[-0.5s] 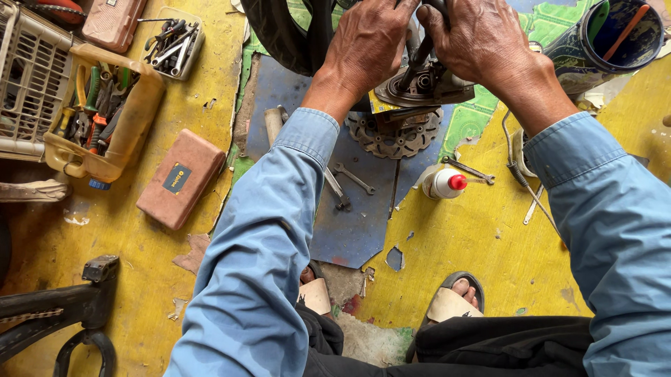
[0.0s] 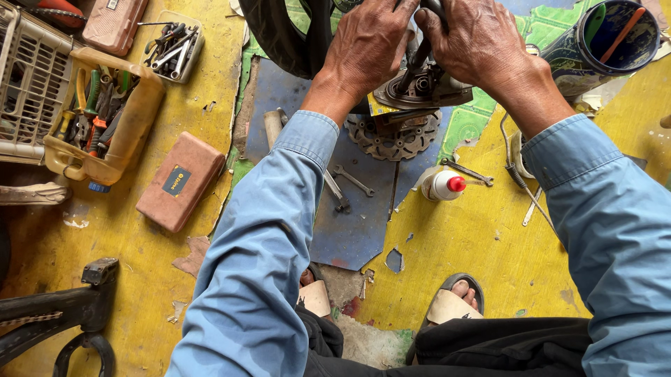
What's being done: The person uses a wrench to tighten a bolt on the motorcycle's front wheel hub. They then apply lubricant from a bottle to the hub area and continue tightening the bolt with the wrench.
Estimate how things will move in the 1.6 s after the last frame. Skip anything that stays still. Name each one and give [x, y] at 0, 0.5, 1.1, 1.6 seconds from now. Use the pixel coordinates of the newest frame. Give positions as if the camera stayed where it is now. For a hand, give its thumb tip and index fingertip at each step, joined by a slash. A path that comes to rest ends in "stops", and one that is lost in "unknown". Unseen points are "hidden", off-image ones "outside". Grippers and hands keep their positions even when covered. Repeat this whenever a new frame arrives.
black rubber inner tube: [429, 9] [428, 0] [424, 2] outside
right hand: [420, 19]/outside [420, 6]/[444, 15] [421, 18]/[421, 13] [420, 1]/[425, 16]

